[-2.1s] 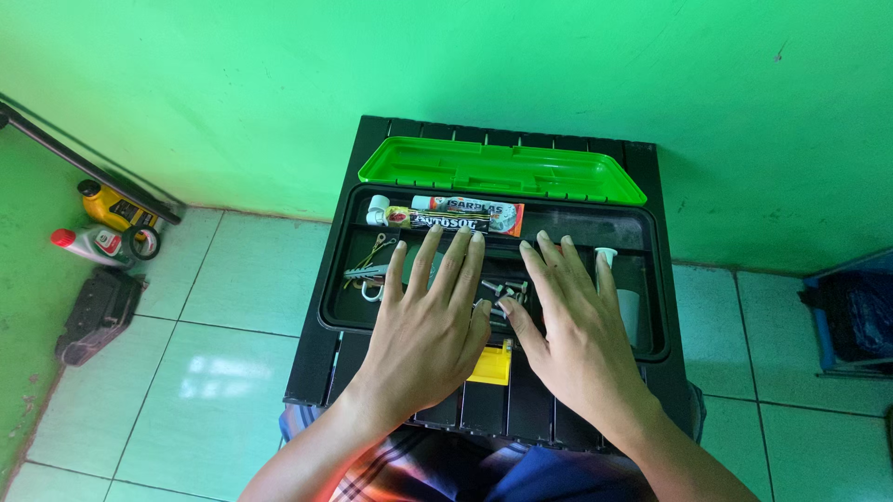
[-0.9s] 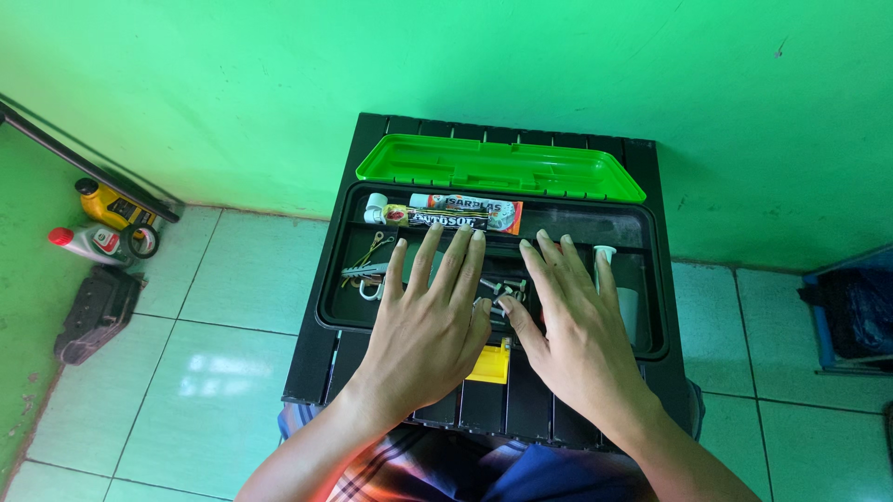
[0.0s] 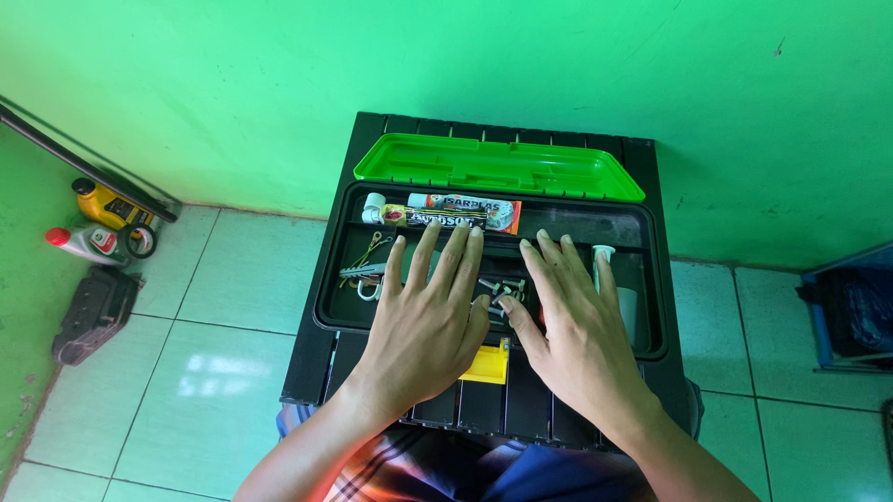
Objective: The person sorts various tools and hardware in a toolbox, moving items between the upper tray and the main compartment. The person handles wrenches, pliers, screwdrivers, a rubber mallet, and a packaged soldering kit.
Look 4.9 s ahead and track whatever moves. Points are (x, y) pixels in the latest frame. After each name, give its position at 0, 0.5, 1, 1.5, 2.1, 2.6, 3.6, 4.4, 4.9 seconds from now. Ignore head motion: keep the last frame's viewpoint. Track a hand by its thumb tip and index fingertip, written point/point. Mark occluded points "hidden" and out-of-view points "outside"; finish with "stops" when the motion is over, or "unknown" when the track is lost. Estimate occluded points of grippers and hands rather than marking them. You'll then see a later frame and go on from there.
black toolbox tray with small hardware: (491, 271) (491, 271) (480, 271) (479, 267) (468, 263) (472, 258) (474, 248) (471, 253) (478, 264)
black toolbox with green lid: (493, 252) (493, 252) (493, 252) (493, 252) (493, 252) (493, 252) (493, 252) (528, 206) (534, 213)
left hand: (482, 301)/(468, 232) (495, 275)/(484, 253) (505, 274)/(498, 249) (503, 260)/(495, 241) (478, 251)/(469, 235) (478, 253)/(470, 245) (463, 256)/(454, 244) (470, 262)/(460, 254) (477, 273)/(469, 262)
right hand: (507, 304)/(532, 243) (512, 284)/(520, 237) (518, 272)/(519, 254) (533, 273)/(524, 239) (518, 376)/(494, 356) (560, 335)/(521, 331) (591, 341)/(587, 345) (633, 170)/(623, 180) (657, 184)/(648, 168)

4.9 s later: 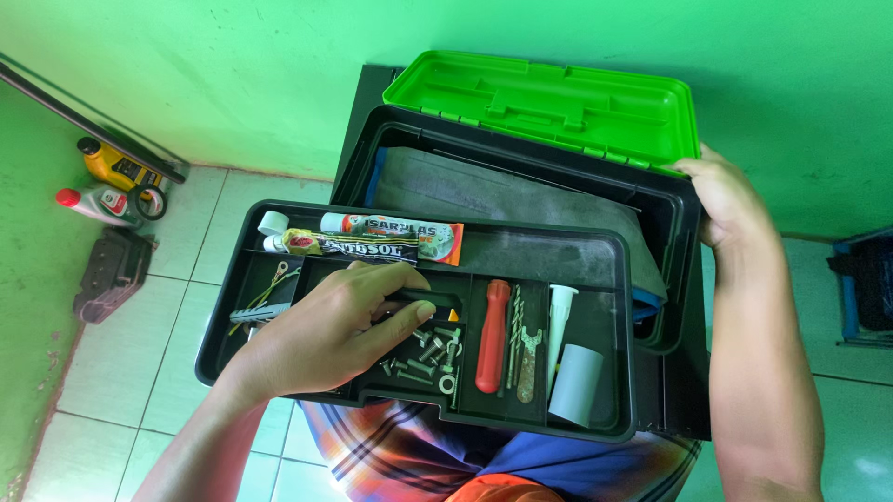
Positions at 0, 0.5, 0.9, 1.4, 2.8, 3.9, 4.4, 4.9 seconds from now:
black toolbox tray with small hardware: (421, 317) (416, 310) (411, 312) (406, 308) (402, 313) (422, 344) (413, 347) (412, 341)
black toolbox with green lid: (518, 213) (517, 231) (511, 238) (507, 230) (514, 158) (525, 126) (502, 115) (501, 124)
left hand: (429, 316)/(424, 295) (423, 316)/(422, 297) (421, 320)/(420, 299) (419, 314)/(418, 294) (429, 310)/(425, 294) (440, 338)/(440, 318) (443, 334)/(443, 315) (446, 326)/(445, 315)
right hand: (676, 164)/(667, 141) (687, 207)/(684, 167) (694, 222)/(717, 170) (721, 165)/(759, 129) (705, 47)/(728, 25) (574, 207)/(658, 192) (637, 223)/(700, 155) (689, 93)/(711, 28)

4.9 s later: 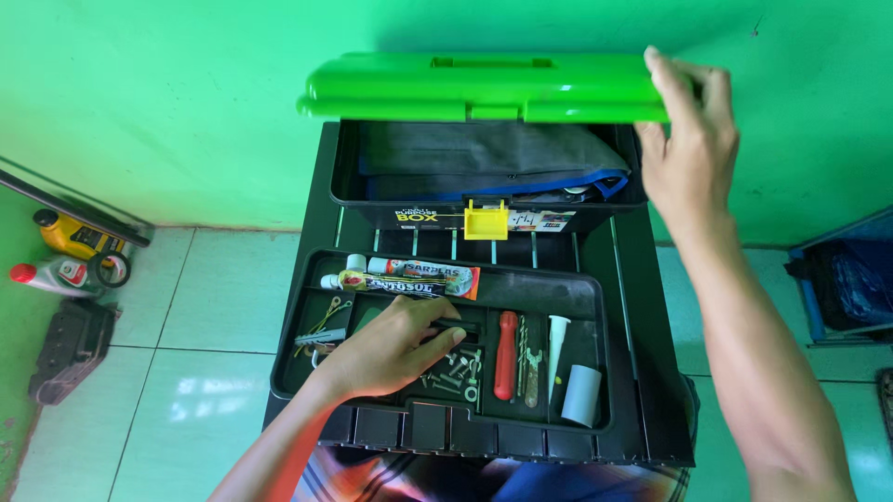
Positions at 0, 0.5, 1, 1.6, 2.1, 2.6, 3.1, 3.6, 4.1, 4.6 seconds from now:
black toolbox tray with small hardware: (445, 342) (461, 351) (460, 346) (462, 325) stops
black toolbox with green lid: (487, 153) (485, 162) (486, 162) (486, 155) (497, 175) (485, 168) stops
grey wrench pouch with blue trim: (493, 159) (493, 159) (493, 159) (493, 159) (493, 159) (493, 159) (488, 182) (489, 174) (483, 165) (479, 167)
left hand: (459, 337)/(456, 329) (469, 349)/(465, 328) (471, 348)/(469, 335) (333, 178)/(329, 174) (328, 214)/(329, 213) (394, 174)/(370, 140) (419, 208)/(416, 165) (408, 181)/(416, 145) (398, 177)/(414, 135) (416, 219)/(414, 138)
right hand: (645, 117)/(656, 65) (666, 12)/outside (665, 13)/(660, 23) (638, 40)/(637, 50) (636, 55)/(624, 65) (586, 138)/(616, 100) (539, 226)/(541, 150) (550, 143)/(553, 140) (549, 235)/(542, 130) (550, 232)/(537, 133)

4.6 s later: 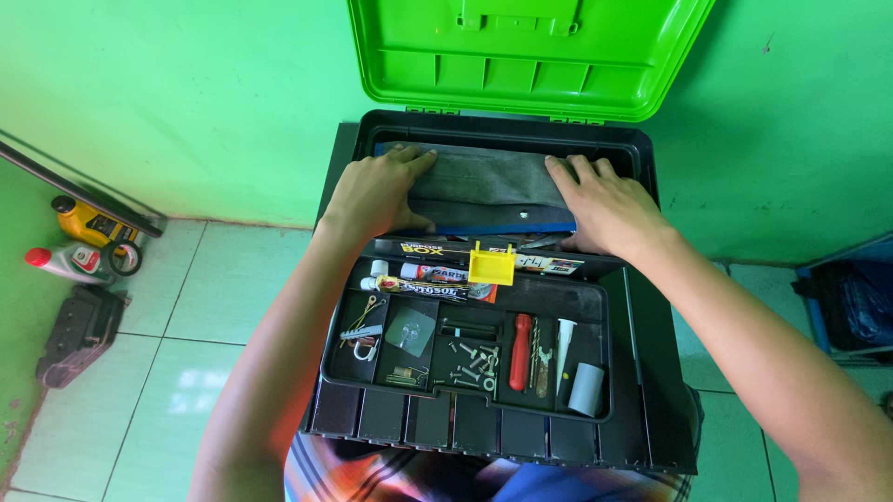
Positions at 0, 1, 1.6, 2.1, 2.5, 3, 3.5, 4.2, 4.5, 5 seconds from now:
right hand: (560, 251)/(551, 153) (556, 247)/(553, 151) (559, 245)/(551, 150) (557, 248)/(551, 151) (544, 232)/(542, 192) (571, 269)/(574, 272) (478, 344)/(480, 317) (478, 344)/(474, 321) (486, 345)/(482, 323) (606, 228)/(607, 211)

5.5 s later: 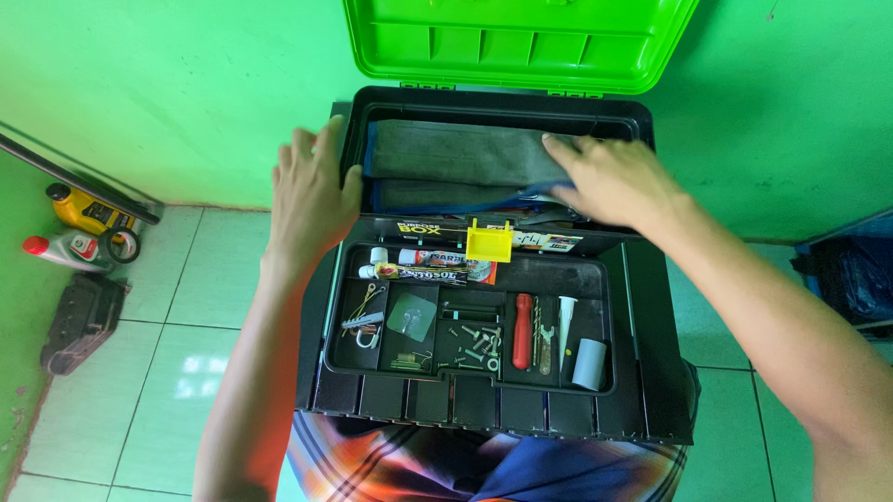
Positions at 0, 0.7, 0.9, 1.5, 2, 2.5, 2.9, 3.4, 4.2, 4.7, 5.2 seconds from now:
grey wrench pouch with blue trim: (495, 165) (500, 161) (494, 158) (493, 155) (496, 154) (503, 171) (511, 172) (511, 150) (510, 142) (522, 87) (591, 77)
left hand: (353, 169)/(334, 124) (429, 155)/(431, 119) (429, 150)/(429, 115) (434, 136)/(407, 101) (434, 159)/(438, 110) (428, 230)/(464, 130) (442, 238)/(492, 130) (442, 202)/(482, 123) (443, 181)/(455, 116) (409, 126)/(420, 85) (462, 171)/(443, 115)
right hand: (557, 208)/(548, 133) (547, 139)/(572, 127) (549, 203)/(557, 103) (515, 181)/(524, 159) (520, 178)/(527, 160) (596, 247)/(591, 135) (593, 212)/(573, 135) (587, 176)/(574, 138) (540, 188)/(551, 112) (558, 107)/(561, 78) (577, 225)/(600, 168)

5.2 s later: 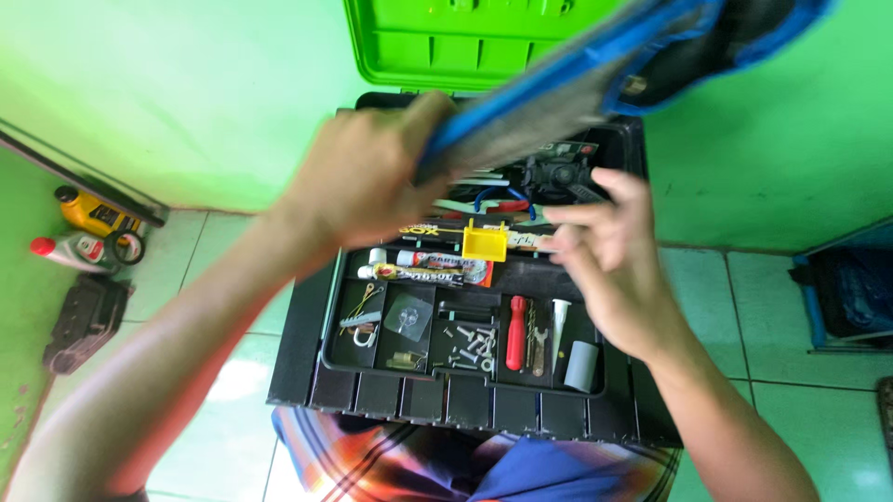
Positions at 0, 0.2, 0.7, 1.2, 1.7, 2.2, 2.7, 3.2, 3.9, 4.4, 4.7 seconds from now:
black toolbox tray with small hardware: (466, 319) (466, 319) (466, 319) (466, 319) (466, 319) (460, 326) (414, 335) (389, 335) (405, 332) stops
grey wrench pouch with blue trim: (579, 86) (665, 143) (699, 274) (607, 325) (658, 375) (727, 359) (670, 353) (626, 333) (636, 335) stops
left hand: (457, 174)/(439, 120) (507, 245)/(507, 206) (567, 340)/(607, 264) (437, 332)/(477, 292) (516, 415)/(544, 372) (435, 328)/(448, 299) (401, 341)/(389, 329) (370, 330)/(363, 313) (400, 278)/(380, 233) (420, 235)/(430, 217) (413, 260)/(428, 234)
right hand: (566, 227)/(590, 173) (588, 238)/(588, 177) (675, 287)/(655, 233) (708, 333)/(674, 295) (685, 356)/(689, 332) (757, 315)/(746, 299) (696, 301)/(680, 296) (637, 263)/(623, 273) (680, 253)/(690, 281) (578, 260)/(583, 244) (586, 268)/(584, 244)

